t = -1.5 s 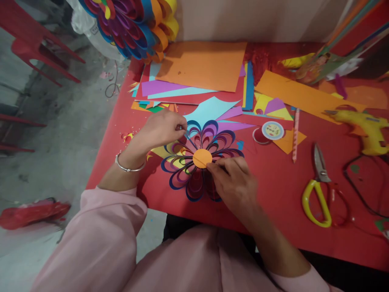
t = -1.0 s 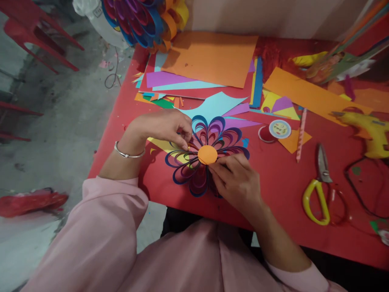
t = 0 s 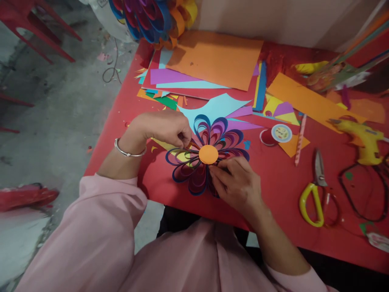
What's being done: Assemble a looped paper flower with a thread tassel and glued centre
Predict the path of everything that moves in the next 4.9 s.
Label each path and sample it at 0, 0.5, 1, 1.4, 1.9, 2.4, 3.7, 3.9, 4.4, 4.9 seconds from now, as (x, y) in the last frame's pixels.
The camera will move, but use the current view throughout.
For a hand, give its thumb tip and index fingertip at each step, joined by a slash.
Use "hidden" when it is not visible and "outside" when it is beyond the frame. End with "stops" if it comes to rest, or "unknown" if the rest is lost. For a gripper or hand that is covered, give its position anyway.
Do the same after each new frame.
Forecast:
red thread with blue paper tassel: (198, 152) (195, 155) (196, 156) (196, 154) (195, 147) (199, 139) (193, 126) stops
left hand: (178, 144)/(182, 150) (176, 145)/(183, 157) (179, 150)/(182, 162) (177, 149)/(181, 159) (176, 144)/(180, 154) (189, 128)/(195, 135) (185, 107)/(188, 104) (185, 109)/(187, 106) (189, 110)/(189, 108) (195, 108)/(191, 106)
right hand: (213, 171)/(209, 169) (216, 162)/(211, 160) (211, 162)/(212, 158) (216, 164)/(209, 161) (214, 168)/(209, 165) (214, 169)/(208, 166) (216, 171)/(208, 169) (217, 172)/(210, 169) (227, 167)/(220, 163) (228, 165)/(223, 163)

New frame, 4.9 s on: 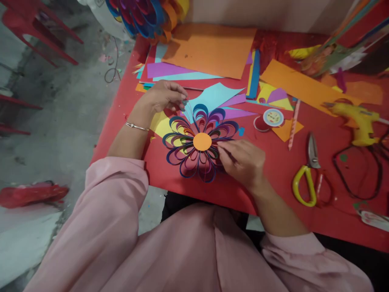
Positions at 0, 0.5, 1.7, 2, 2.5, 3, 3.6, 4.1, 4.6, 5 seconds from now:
blue and purple looped paper flower with orange centre: (202, 142) (202, 142) (201, 144) (208, 147) (213, 152) (209, 165) (210, 169) (209, 171) (219, 174) (218, 171)
red thread with blue paper tassel: (190, 115) (188, 117) (195, 129) (207, 146) (214, 152) (209, 163) (209, 168) (204, 170) (224, 173) (237, 178)
left hand: (189, 98)/(186, 98) (187, 98)/(186, 96) (201, 116)/(198, 111) (200, 151)/(200, 144) (202, 153)/(199, 148) (201, 169)/(199, 171) (191, 166)/(183, 166) (202, 162)/(197, 166) (188, 130)/(183, 134) (193, 130)/(180, 134)
right hand: (221, 149)/(216, 147) (209, 186)/(199, 183) (199, 127)/(194, 121) (221, 137)/(213, 138) (225, 149)/(216, 144) (218, 151)/(210, 147) (225, 161)/(222, 148) (200, 177)/(201, 160) (252, 184)/(242, 181) (261, 185)/(252, 185)

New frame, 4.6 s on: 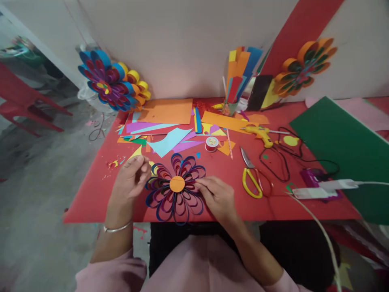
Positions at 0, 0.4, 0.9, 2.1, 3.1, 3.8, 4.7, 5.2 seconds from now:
blue and purple looped paper flower with orange centre: (177, 184) (178, 184) (177, 185) (177, 185) (175, 185) (169, 190) (178, 184) (179, 183)
red thread with blue paper tassel: (177, 181) (189, 184) (187, 184) (207, 176) (197, 182) (191, 201) (205, 194) (202, 179)
left hand: (147, 158)/(147, 162) (151, 157)/(146, 163) (149, 158)/(144, 158) (153, 179)/(154, 181) (157, 169)/(159, 170) (179, 171)/(177, 175) (185, 177)/(191, 176) (201, 182)/(199, 178)
right hand: (198, 184)/(191, 185) (206, 184)/(204, 188) (200, 186)/(199, 189) (247, 166)/(243, 167) (202, 183)/(207, 193) (192, 211)/(192, 222) (210, 197)/(202, 198) (206, 180)/(201, 178)

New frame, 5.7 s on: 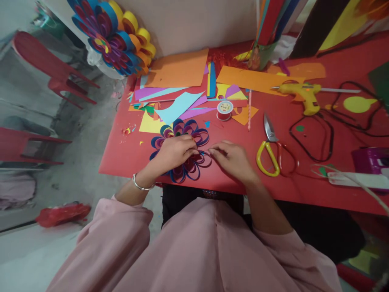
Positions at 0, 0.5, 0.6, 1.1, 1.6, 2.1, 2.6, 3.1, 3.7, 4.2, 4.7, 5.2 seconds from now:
red thread with blue paper tassel: (205, 151) (210, 149) (213, 153) (204, 151) (204, 146) (202, 145) (200, 147) (200, 146) (199, 147) (198, 148) (197, 147) (193, 148)
left hand: (196, 150)/(193, 152) (186, 146)/(183, 149) (190, 149)/(187, 152) (198, 149)/(196, 152) (192, 148)/(195, 145) (190, 147)/(194, 145) (190, 147)/(192, 146) (186, 147)/(189, 146) (188, 150)/(188, 147) (189, 148)/(186, 149) (188, 147)/(185, 150) (178, 148)/(177, 154)
right hand: (211, 149)/(208, 153) (233, 148)/(230, 151) (232, 149)/(228, 148) (208, 149)/(205, 153) (210, 144)/(208, 148) (207, 145)/(205, 148) (205, 147)/(204, 148) (205, 146)/(203, 149) (202, 147)/(201, 149) (200, 147)/(200, 149) (199, 146)/(197, 148) (202, 149)/(195, 149)

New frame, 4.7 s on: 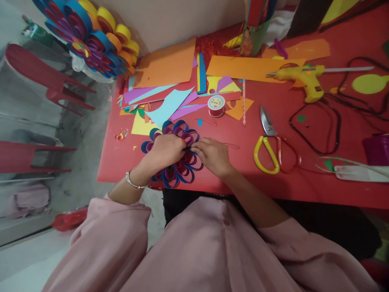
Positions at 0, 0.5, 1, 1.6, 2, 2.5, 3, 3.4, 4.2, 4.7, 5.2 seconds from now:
blue and purple looped paper flower with orange centre: (173, 153) (169, 154) (159, 162) (155, 163) (155, 165) (148, 168) (142, 172) (136, 175) (137, 162) (164, 148) (184, 147)
red thread with blue paper tassel: (191, 148) (182, 152) (169, 163) (172, 162) (171, 164) (152, 186) (151, 187) (158, 185) (173, 165) (187, 152) (200, 148)
left hand: (181, 149)/(179, 152) (166, 153)/(167, 159) (158, 167)/(163, 164) (155, 168)/(161, 165) (152, 171)/(156, 170) unknown
right hand: (192, 147)/(191, 149) (190, 153)/(184, 154) (174, 165)/(169, 166) (183, 162)/(179, 162) (184, 166)/(181, 167) (163, 189)/(158, 190) (161, 191)/(156, 193) (169, 190)/(162, 192) (188, 170)/(183, 168) (200, 154)/(195, 154) (196, 148)/(188, 148)

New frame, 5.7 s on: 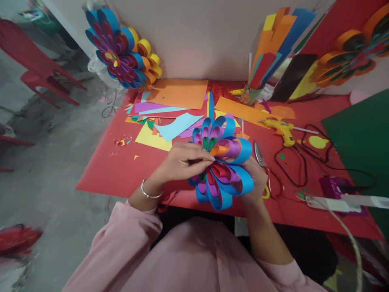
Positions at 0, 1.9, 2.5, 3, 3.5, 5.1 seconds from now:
blue and purple looped paper flower with orange centre: (218, 162) (220, 164) (213, 163) (196, 157) (192, 157) (201, 156)
red thread with blue paper tassel: hidden hidden hidden hidden (204, 155) (217, 172)
left hand: (213, 164)/(216, 164) (215, 167)/(216, 165) (209, 163)/(207, 164) (192, 161)/(193, 158) (192, 162)/(195, 160) (196, 162)/(195, 161)
right hand: (225, 167)/(223, 161) (232, 167)/(226, 166) (225, 164)/(220, 163) (205, 158)/(195, 157) (208, 161)/(201, 155) (227, 178)/(223, 179)

